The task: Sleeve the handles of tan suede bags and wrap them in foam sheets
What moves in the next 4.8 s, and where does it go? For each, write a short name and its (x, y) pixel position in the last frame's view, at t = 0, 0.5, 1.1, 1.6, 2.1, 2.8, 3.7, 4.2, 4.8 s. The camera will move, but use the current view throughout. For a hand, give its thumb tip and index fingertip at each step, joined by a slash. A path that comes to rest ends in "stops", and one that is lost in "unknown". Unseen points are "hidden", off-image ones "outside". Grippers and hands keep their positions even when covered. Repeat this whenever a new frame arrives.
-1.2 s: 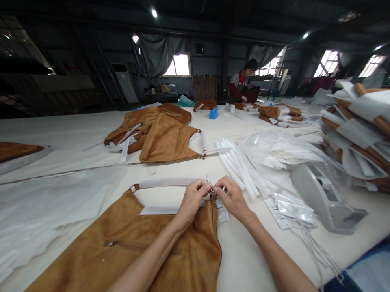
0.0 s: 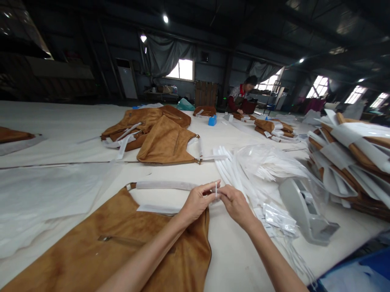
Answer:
tan suede bag: (125, 247) (125, 247) (125, 247) (125, 247) outside (113, 281) (99, 269) (136, 251) (160, 211)
white barcode hang tag: (216, 193) (218, 195) (206, 188) (241, 186) (206, 221) stops
left hand: (219, 196)/(221, 182) (213, 196)/(217, 195) (203, 183)/(205, 186) (227, 179)/(228, 175) (131, 211)/(134, 198) (135, 218)/(140, 199) (212, 194)/(207, 193) (206, 187)/(203, 196) (204, 193)/(200, 199)
right hand: (220, 194)/(215, 200) (218, 188)/(220, 192) (216, 212)/(219, 205) (232, 194)/(234, 196) (235, 193)/(242, 190) (201, 207)/(202, 189) (140, 284)/(156, 239) (216, 215)/(206, 206) (195, 238)/(192, 234)

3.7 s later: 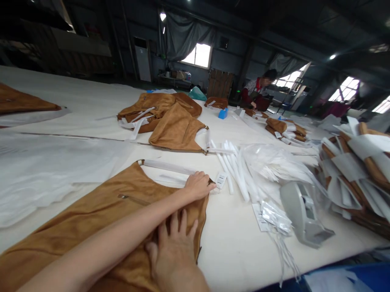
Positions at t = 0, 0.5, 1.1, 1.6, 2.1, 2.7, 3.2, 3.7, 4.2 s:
tan suede bag: (119, 227) (152, 218) (176, 190) (185, 178) (187, 175) (173, 182) (153, 189) (144, 192) (131, 212)
small white foam sheet: hidden hidden hidden hidden hidden hidden hidden (301, 164) (232, 210)
left hand: (215, 184)/(210, 182) (210, 177)/(207, 185) (208, 182)/(204, 187) (207, 183)/(202, 189) (207, 182)/(202, 191) (207, 182)/(204, 189) (205, 183)/(202, 191) stops
right hand: (147, 246)/(162, 214) (217, 203)/(209, 194) (195, 219)/(193, 216) (282, 185)/(278, 182) (275, 174)/(279, 169) (293, 192)/(286, 189) (301, 171)/(299, 174) (332, 160)/(327, 158) (251, 168)/(249, 169)

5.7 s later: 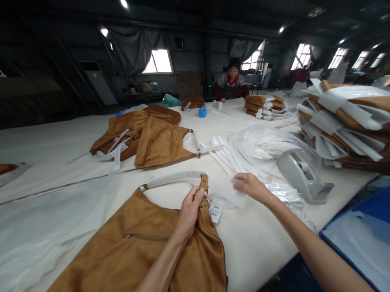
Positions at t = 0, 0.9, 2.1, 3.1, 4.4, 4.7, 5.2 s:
tan suede bag: (146, 247) (142, 253) (141, 262) (139, 256) (134, 274) (135, 268) (176, 212)
small white foam sheet: (225, 190) (201, 191) (209, 185) (202, 188) (213, 204) (214, 204) (220, 200)
left hand: (204, 190)/(206, 190) (192, 184)/(185, 176) (209, 183)/(206, 185) (204, 186)/(207, 187) (210, 191)/(215, 199) (217, 198)/(218, 201) (222, 198)/(219, 202)
right hand: (234, 187)/(234, 185) (209, 187)/(206, 183) (220, 186)/(215, 183) (205, 185)/(204, 192) (206, 185)/(213, 195) (211, 185)/(216, 191) (278, 181)/(274, 185)

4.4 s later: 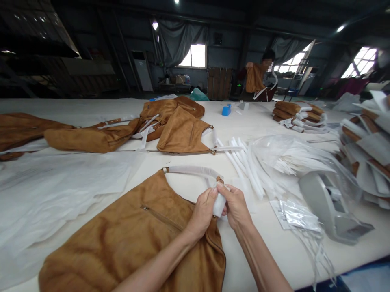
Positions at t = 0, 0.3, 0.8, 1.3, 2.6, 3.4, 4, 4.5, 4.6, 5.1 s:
tan suede bag: (140, 239) (141, 235) (183, 199) (188, 203) (153, 227) (149, 230) (149, 215) (147, 207) (143, 217) (133, 248)
small white foam sheet: (219, 202) (220, 202) (226, 200) (227, 200) (227, 202) (226, 203) (222, 202) (220, 204) (221, 204) (226, 201)
piece of clear tape: hidden hidden hidden (345, 205) (246, 205) (233, 210) hidden hidden hidden hidden
left hand: (219, 189)/(222, 197) (225, 197)/(224, 200) (229, 198)/(225, 202) (229, 197)/(228, 201) (229, 200)/(229, 206) (228, 202)/(229, 209) (222, 198)/(228, 204) (220, 198)/(225, 196) (222, 198)/(227, 197) (227, 198)/(229, 204)
right hand: (217, 182)/(220, 193) (221, 182)/(225, 190) (295, 199)/(290, 202) (340, 195)/(345, 206) (252, 207)/(255, 216) (233, 206)/(235, 214) (224, 202)/(220, 206) (219, 204)/(222, 206) (221, 203)/(224, 202) (227, 194)/(230, 197)

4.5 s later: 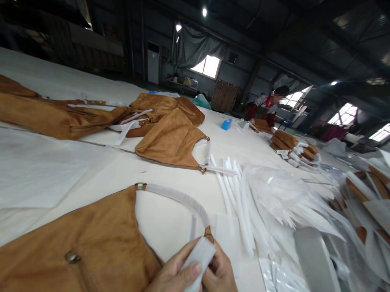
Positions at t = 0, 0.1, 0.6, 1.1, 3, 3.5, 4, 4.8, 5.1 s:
tan suede bag: (76, 255) (60, 278) outside outside (151, 290) outside outside outside outside
small white foam sheet: (227, 233) (227, 233) (227, 233) (227, 233) (227, 233) (231, 231) (252, 221) (155, 216) (154, 204)
small white foam sheet: (198, 261) (199, 261) (208, 260) (208, 256) hidden hidden hidden hidden hidden
left hand: (200, 259)/(206, 244) (204, 262)/(210, 249) (211, 263)/(211, 266) (204, 261)/(202, 273) (163, 222)/(162, 221) (165, 218)/(161, 216) unknown
right hand: (196, 260)/(199, 261) (198, 257)/(204, 254) (211, 245)/(213, 247) (209, 256)/(211, 255) (200, 268)/(211, 240) (232, 250)/(241, 237) (245, 242)/(249, 232) (153, 212)/(153, 201) (157, 207)/(159, 194)

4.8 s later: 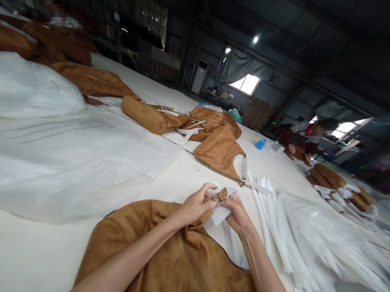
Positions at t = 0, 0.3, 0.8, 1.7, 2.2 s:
tan suede bag: (168, 255) (165, 253) (163, 254) (177, 248) (183, 242)
small white foam sheet: (219, 206) (216, 197) (222, 203) (220, 198) (221, 196)
left hand: (214, 204)/(217, 190) (215, 203)/(201, 181) (217, 205)/(216, 200) (219, 211)/(223, 197) (224, 206)/(224, 201)
right hand: (220, 202)/(217, 194) (223, 200)/(220, 191) (230, 214)/(231, 196) (223, 198)/(225, 201) (224, 203)/(225, 189)

